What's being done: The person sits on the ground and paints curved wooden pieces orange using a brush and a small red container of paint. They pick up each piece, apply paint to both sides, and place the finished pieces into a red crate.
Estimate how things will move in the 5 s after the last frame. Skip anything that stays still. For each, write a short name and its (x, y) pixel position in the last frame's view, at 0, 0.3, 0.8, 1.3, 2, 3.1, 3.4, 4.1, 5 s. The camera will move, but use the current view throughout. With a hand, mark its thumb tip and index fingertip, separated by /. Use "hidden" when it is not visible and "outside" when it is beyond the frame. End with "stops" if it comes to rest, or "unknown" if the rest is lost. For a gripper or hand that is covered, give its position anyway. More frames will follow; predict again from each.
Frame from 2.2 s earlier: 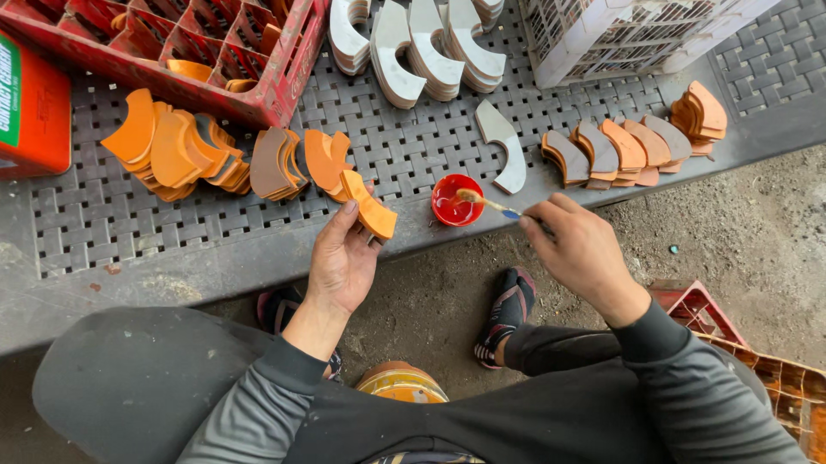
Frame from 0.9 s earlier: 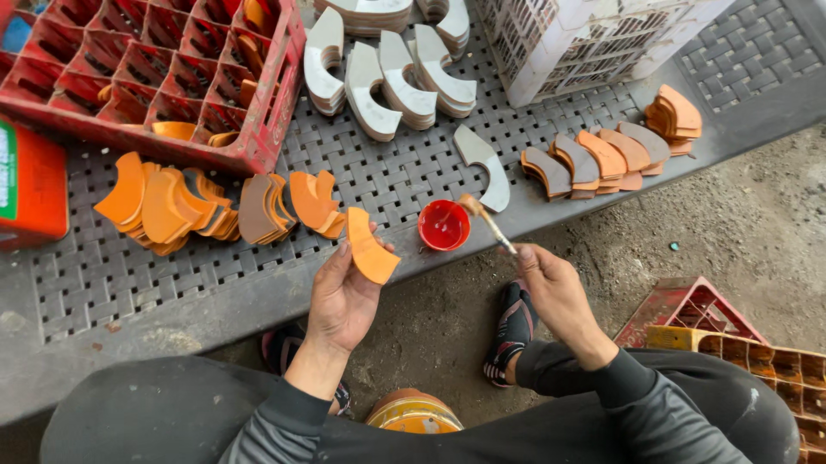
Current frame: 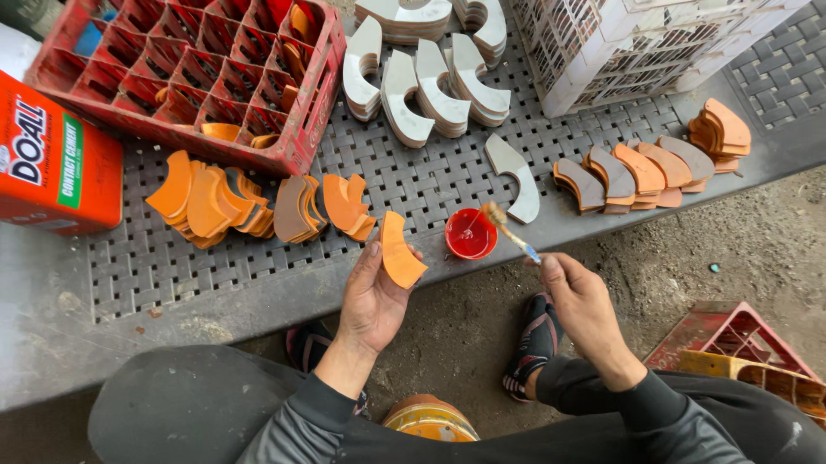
small stack of curved orange pieces: (398, 254) (396, 251) (386, 240) (393, 226) (401, 234) (420, 243) (427, 248) (411, 243) (417, 237)
blue and white toothbrush: (524, 247) (520, 241) (511, 244) (537, 222) (522, 241) (476, 264) (492, 230) (468, 229) (458, 260)
left hand: (374, 248)/(390, 228) (371, 242)/(391, 226) (361, 224)/(380, 209) (369, 227)/(386, 210) (378, 231)/(394, 211) (397, 237)/(415, 223) (407, 239)/(430, 228) (388, 238)/(410, 228) (392, 229)/(414, 220)
right hand: (543, 262)/(534, 263) (536, 259)/(531, 260) (533, 248)/(535, 251) (546, 241)/(555, 238) (537, 252)/(525, 260) (492, 278)/(494, 268) (498, 249)/(506, 245) (482, 249)/(488, 241) (473, 276)/(479, 266)

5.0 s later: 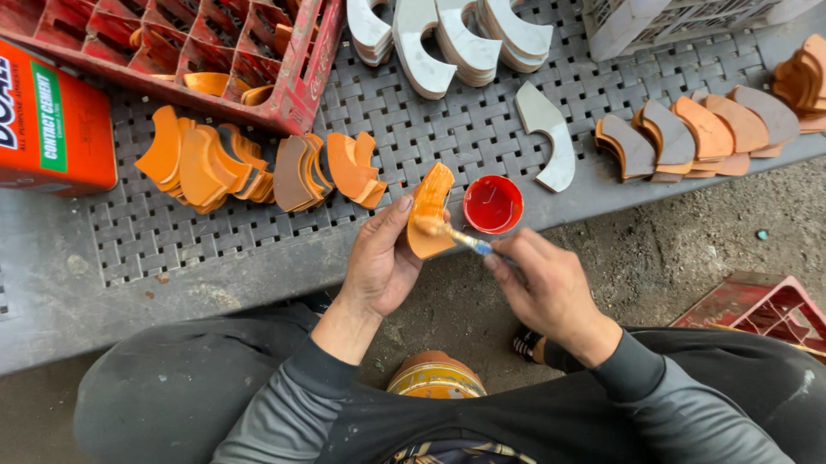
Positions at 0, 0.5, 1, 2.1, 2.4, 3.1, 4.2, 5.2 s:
small stack of curved orange pieces: (429, 213) (427, 212) (426, 215) (432, 218) (421, 212) (418, 195) (454, 222) (455, 230)
blue and white toothbrush: (475, 244) (480, 230) (476, 230) (486, 232) (472, 260) (480, 238) (496, 223) (485, 238)
left hand: (400, 204)/(427, 191) (398, 204)/(419, 185) (400, 204)/(425, 186) (409, 219)/(429, 191) (398, 213)/(422, 185) (392, 202)/(415, 174) (437, 231)/(454, 196) (433, 237)/(454, 211)
right hand: (491, 263)/(499, 253) (494, 247)/(503, 240) (492, 248)/(498, 237) (497, 249)/(506, 239) (485, 276)/(491, 263) (491, 254)/(501, 249) (464, 275)/(487, 221) (459, 280)/(482, 233)

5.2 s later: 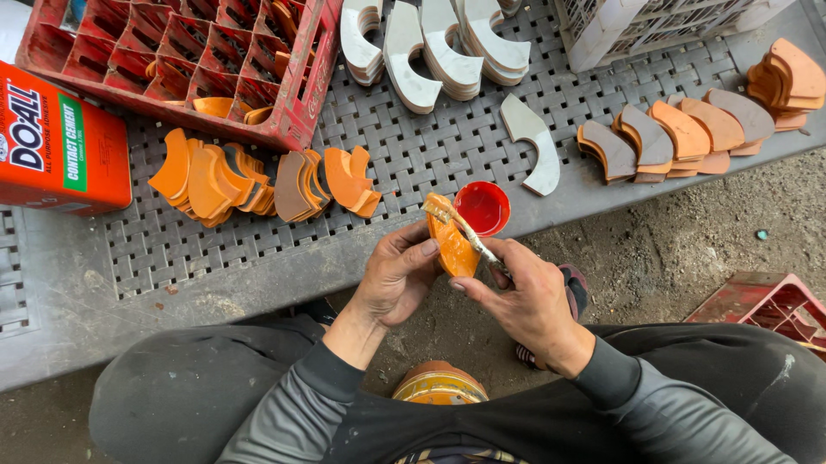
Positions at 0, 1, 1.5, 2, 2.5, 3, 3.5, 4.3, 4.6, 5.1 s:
small stack of curved orange pieces: (450, 238) (404, 212) (398, 212) (414, 226) (408, 221) (417, 218) (402, 215) (408, 225) (436, 248) (420, 230)
blue and white toothbrush: (479, 245) (502, 233) (510, 228) (482, 249) (475, 251) (455, 265) (473, 253) (505, 235) (475, 263) (482, 266)
left hand: (429, 245)/(448, 220) (395, 236)/(391, 200) (385, 235)/(385, 199) (404, 252)/(404, 219) (393, 245)/(389, 211) (402, 245)/(402, 209) (386, 236)/(384, 197) (383, 237)/(390, 204) (415, 255)/(430, 216) (398, 239)/(413, 205)
right hand: (456, 286)/(477, 240) (511, 252)/(511, 248) (516, 251)/(518, 248) (498, 262)/(501, 259) (490, 272)/(494, 267) (471, 288)/(473, 280) (485, 274)/(489, 265) (517, 255)/(520, 248) (489, 280)/(491, 270) (498, 282)/(500, 273)

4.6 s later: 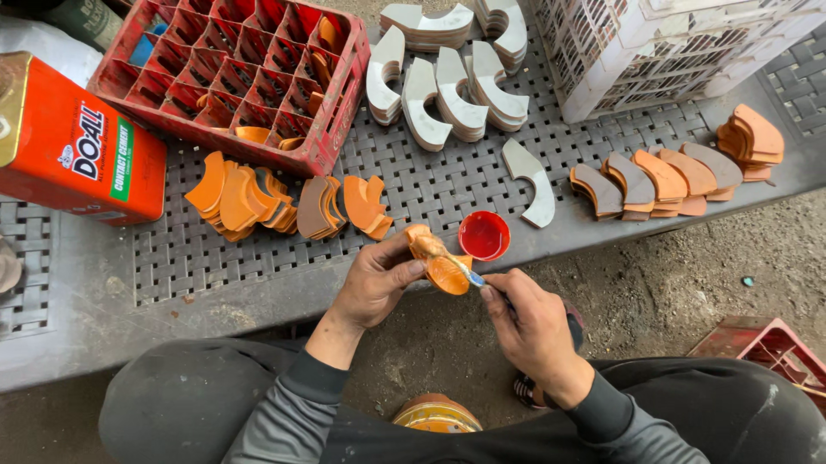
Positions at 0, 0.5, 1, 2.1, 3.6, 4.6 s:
small stack of curved orange pieces: (438, 262) (424, 246) (422, 248) (460, 262) (451, 251) (417, 231)
blue and white toothbrush: (472, 276) (478, 280) (531, 237) (491, 256) (460, 292) (515, 243)
left hand: (419, 266)/(433, 235) (404, 252)/(419, 224) (399, 249)/(412, 224) (441, 265)/(456, 238) (445, 253)/(451, 231) (404, 227)/(412, 209)
right hand: (484, 291)/(486, 283) (493, 295)/(495, 287) (541, 256)/(535, 256) (469, 304)/(478, 261) (483, 304)/(465, 277) (520, 250)/(536, 250)

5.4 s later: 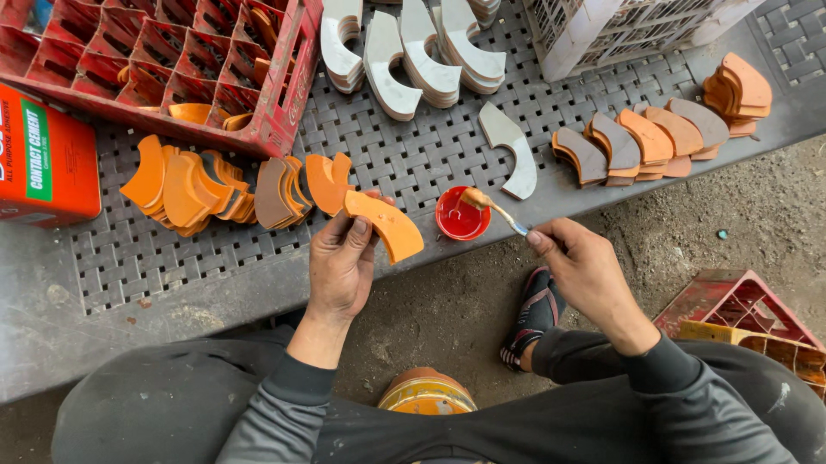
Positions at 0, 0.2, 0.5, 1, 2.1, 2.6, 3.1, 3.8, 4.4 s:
blue and white toothbrush: (515, 224) (521, 229) (512, 234) (519, 236) (526, 229) (526, 229) (528, 226) (535, 222) (526, 228)
right hand: (532, 235)/(534, 236) (538, 238)/(531, 241) (529, 251)/(532, 254) (539, 248)/(536, 255) (545, 244)/(538, 248) (549, 242)/(538, 246) (548, 242)/(537, 244) (543, 246)/(547, 234) (539, 249)/(548, 242)

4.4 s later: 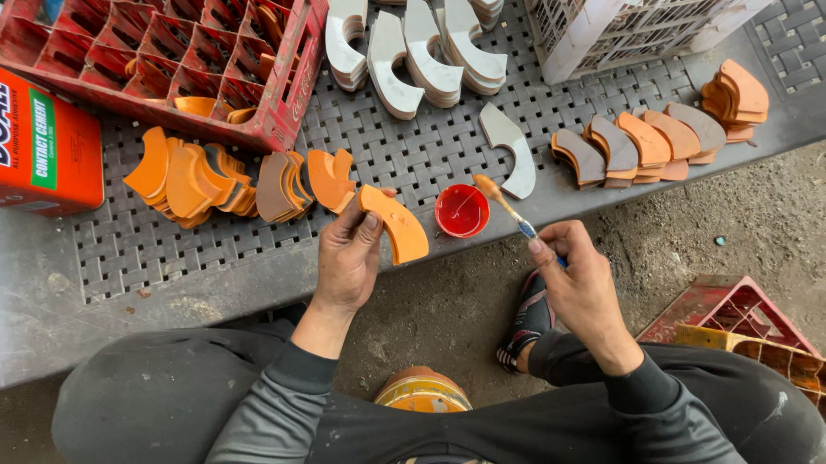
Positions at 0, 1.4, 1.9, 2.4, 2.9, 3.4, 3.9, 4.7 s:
small stack of curved orange pieces: (398, 222) (396, 225) (396, 235) (393, 237) (399, 240) (393, 238) (396, 237) (399, 248)
blue and white toothbrush: (523, 224) (540, 215) (480, 276) (461, 288) (457, 286) (458, 291) (454, 287) (479, 255)
left hand: (373, 220)/(381, 193) (371, 221)/(380, 196) (369, 228)/(384, 205) (370, 229)/(387, 206) (373, 234)/(389, 206) (365, 231)/(379, 203) (368, 231)/(385, 204) (373, 233)/(396, 213)
right hand: (535, 245)/(544, 238) (553, 232)/(548, 239) (493, 290)/(500, 272) (478, 301)/(484, 286) (476, 303)/(481, 289) (474, 307)/(479, 290) (474, 299)/(480, 289) (489, 281)/(495, 270)

